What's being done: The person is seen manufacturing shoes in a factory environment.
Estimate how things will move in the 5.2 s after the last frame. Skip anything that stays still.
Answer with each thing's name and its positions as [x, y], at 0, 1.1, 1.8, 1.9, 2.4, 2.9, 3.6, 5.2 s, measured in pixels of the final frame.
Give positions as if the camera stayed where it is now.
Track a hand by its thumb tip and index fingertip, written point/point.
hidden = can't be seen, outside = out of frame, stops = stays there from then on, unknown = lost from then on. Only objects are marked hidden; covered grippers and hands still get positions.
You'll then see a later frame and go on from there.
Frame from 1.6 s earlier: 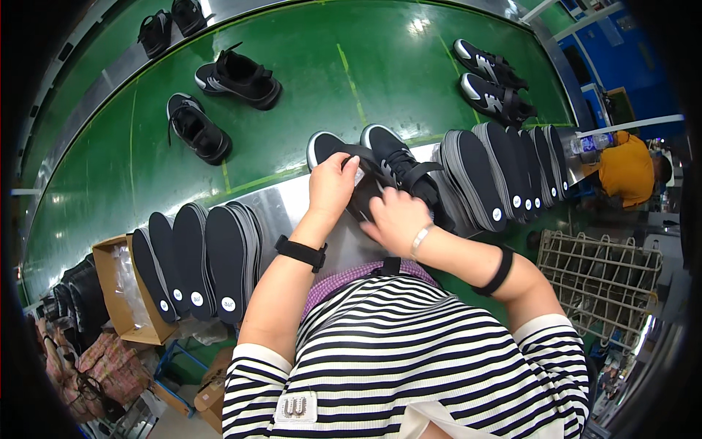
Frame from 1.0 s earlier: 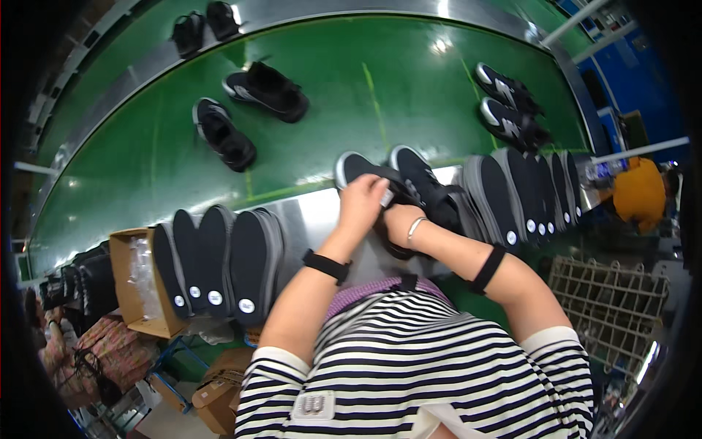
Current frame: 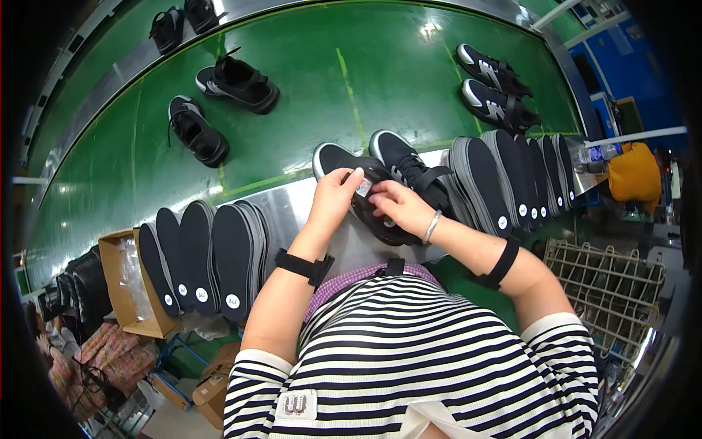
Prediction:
black sneaker with silver toe: [360, 191] [385, 174] stops
black sneaker with silver toe: [410, 171] [410, 171] [423, 180] [423, 188] [414, 180] [414, 183] [421, 193] [420, 191]
black insole with grey underside: [488, 183] [481, 179] [506, 198] [502, 222] [431, 191] [433, 198] [436, 207] [439, 211]
left hand: [359, 170]/[362, 177] [110, 255]/[100, 255] [430, 189]/[421, 174] [420, 179]/[408, 168] [424, 175]/[417, 172] [425, 173]/[417, 169] [426, 175]/[418, 166] [430, 184]/[426, 187]
right hand: [374, 208]/[371, 195] [494, 163]/[494, 156] [511, 200]/[507, 205] [504, 223]/[501, 231] [432, 211]/[436, 206] [430, 210]/[432, 208] [454, 239]/[445, 223] [441, 185]/[434, 194]

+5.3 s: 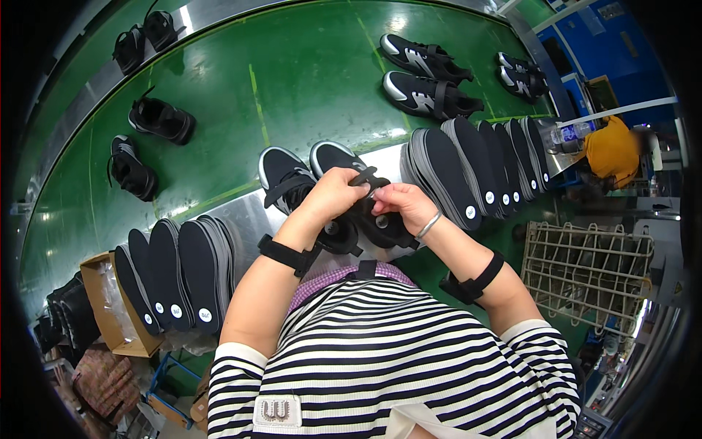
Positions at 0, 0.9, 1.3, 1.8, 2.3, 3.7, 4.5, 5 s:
black sneaker with silver toe: [292, 189] [292, 189] [292, 189] [258, 168] [222, 94] stops
black sneaker with silver toe: [362, 195] [365, 189] [346, 188] [309, 148] [263, 80] stops
black sneaker with strap: [129, 49] [129, 49] [129, 49] [129, 49] [129, 49] [150, 36] [173, 21] [311, 152]
black sneaker with strap: [160, 30] [160, 30] [160, 30] [160, 30] [160, 30] [172, 18] [198, 3] [372, 150]
black insole with grey underside: hidden [308, 225] [308, 225] [274, 185] [240, 111] [240, 111] [240, 111] hidden
black insole with grey underside: [381, 217] [381, 217] [357, 215] [316, 152] [282, 100] [282, 100] [282, 100] hidden
left hand: [368, 188]/[365, 191] [101, 276]/[94, 273] [191, 243]/[160, 228] [217, 285]/[182, 262] [102, 162]/[97, 162] [150, 39]/[148, 28] [181, 20]/[172, 17] [359, 245]/[358, 228]
right hand: [380, 189]/[376, 198] [400, 211]/[401, 185] [375, 222]/[375, 199] [296, 213]/[305, 190] [318, 178]/[309, 158] [365, 221]/[359, 206] [372, 207]/[367, 190] [398, 192]/[391, 157]

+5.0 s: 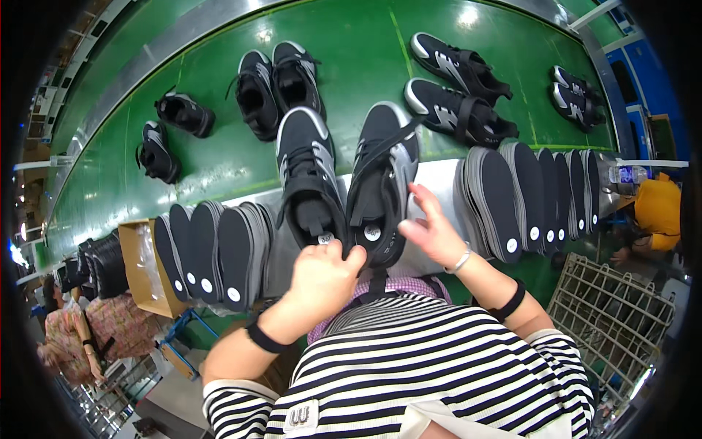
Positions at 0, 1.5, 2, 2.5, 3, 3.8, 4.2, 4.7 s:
black sneaker with strap: [309, 184] [333, 82] [336, 90] [336, 90] [338, 86] [327, 86] stops
black sneaker with strap: [383, 181] [381, 86] [376, 66] stops
black and silver sneaker: [458, 113] [458, 113] [458, 113] [458, 113] [458, 113] [449, 112] [465, 103] [380, 216]
black and silver sneaker: [460, 68] [460, 68] [444, 62] [453, 64] [449, 62] [443, 62] [471, 56] [417, 173]
left hand: [353, 272]/[352, 257] [341, 135]/[322, 120] [413, 134]/[398, 112] [335, 110]/[317, 108] [322, 98]/[322, 102] [117, 238]/[122, 231] [265, 185]/[258, 177] [395, 229]/[355, 192]
right hand: [403, 228]/[410, 185] [415, 99]/[412, 68] [477, 102]/[467, 86] [464, 100]/[452, 81] [362, 141]/[360, 124] [474, 111]/[471, 96] [487, 87]/[485, 81] [408, 224]/[418, 219]

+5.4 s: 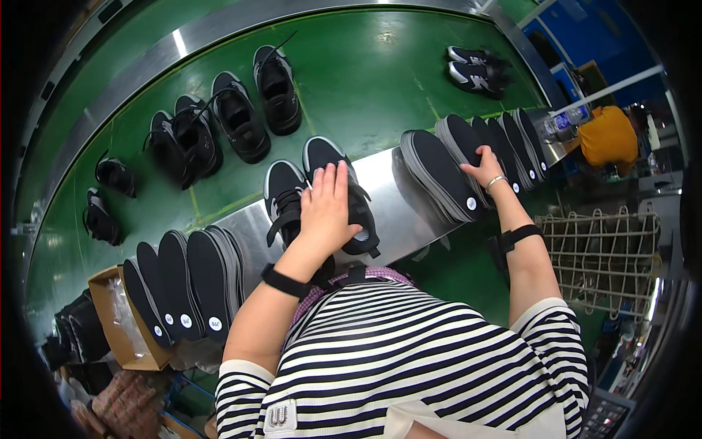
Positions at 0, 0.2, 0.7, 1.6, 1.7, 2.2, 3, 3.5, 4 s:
black and silver sneaker: [342, 195] [338, 195] [344, 195] [353, 197] [351, 198] [353, 194] [356, 195] [355, 193] [362, 196]
black insole with grey underside: [469, 151] [473, 143] [386, 209] [432, 181] [440, 214] [416, 247] [380, 200] [383, 204] [385, 207]
left hand: [349, 222]/[338, 164] [345, 220]/[337, 169] [308, 253]/[299, 212] [356, 209]/[329, 160] [356, 208]/[335, 161] [367, 204]/[358, 168] [361, 177]/[358, 176] [360, 182]/[355, 178] [363, 183]/[358, 179]
right hand: [464, 166]/[479, 150] [471, 158]/[486, 144] [366, 190]/[370, 178] [432, 188]/[426, 185] [440, 214]/[438, 223] [396, 236]/[402, 242] [401, 219]/[400, 213] [382, 214]/[381, 212] [402, 234]/[390, 211]

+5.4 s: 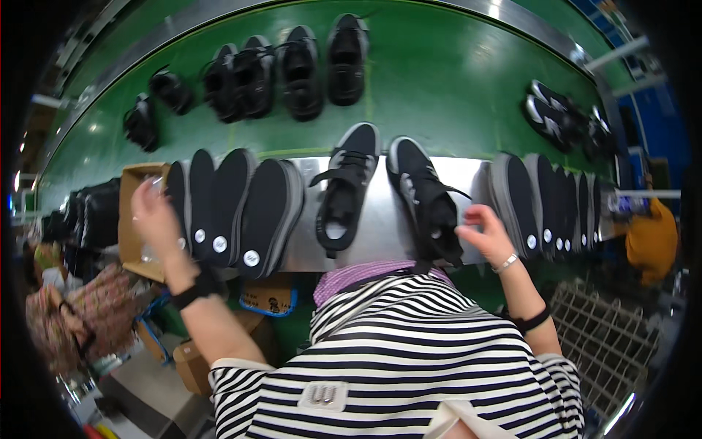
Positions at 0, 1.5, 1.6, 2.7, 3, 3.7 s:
black and silver sneaker: [347, 187] [403, 221] [407, 226] [389, 190] [396, 185] [400, 191]
black insole with grey underside: [228, 206] [219, 124] [207, 137] [415, 200] [415, 202] [417, 205]
left hand: [162, 188]/[160, 181] [405, 178]/[402, 168] [401, 181]/[399, 170] [404, 166]/[396, 167] [401, 164]/[400, 172] [400, 168]/[400, 176]
right hand: [461, 229]/[467, 211] [322, 167]/[327, 152] [276, 176]/[286, 160] [428, 225]/[432, 223] [416, 222]/[413, 216] [417, 246]/[420, 224]

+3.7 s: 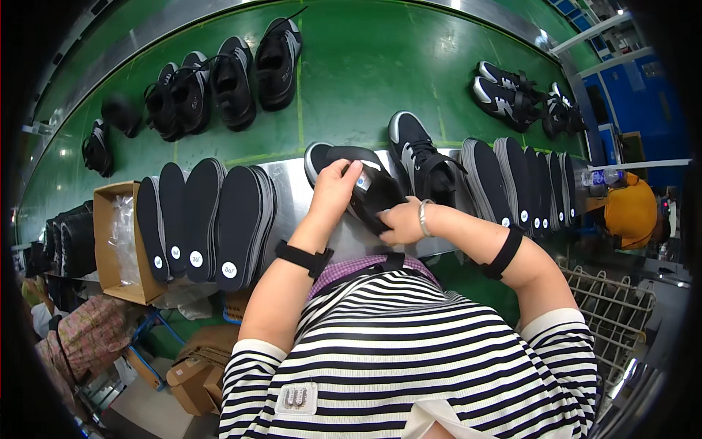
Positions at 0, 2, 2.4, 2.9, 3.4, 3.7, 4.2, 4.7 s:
black and silver sneaker: [360, 187] [357, 103] stops
black insole with grey underside: [381, 200] hidden hidden hidden hidden hidden hidden [372, 120]
left hand: [358, 165]/[359, 172] [149, 295]/[137, 298] [176, 287]/[176, 284] [175, 305]/[179, 295] [213, 301]/[216, 273] [199, 306]/[202, 283] [183, 305]/[190, 289] [297, 224]/[298, 213]
right hand: [384, 239]/[385, 218] [216, 131]/[224, 130] [161, 161]/[175, 166] [174, 162]/[186, 168] [244, 158]/[242, 169] [233, 140]/[238, 147] [194, 153]/[200, 159] [475, 88]/[474, 84]

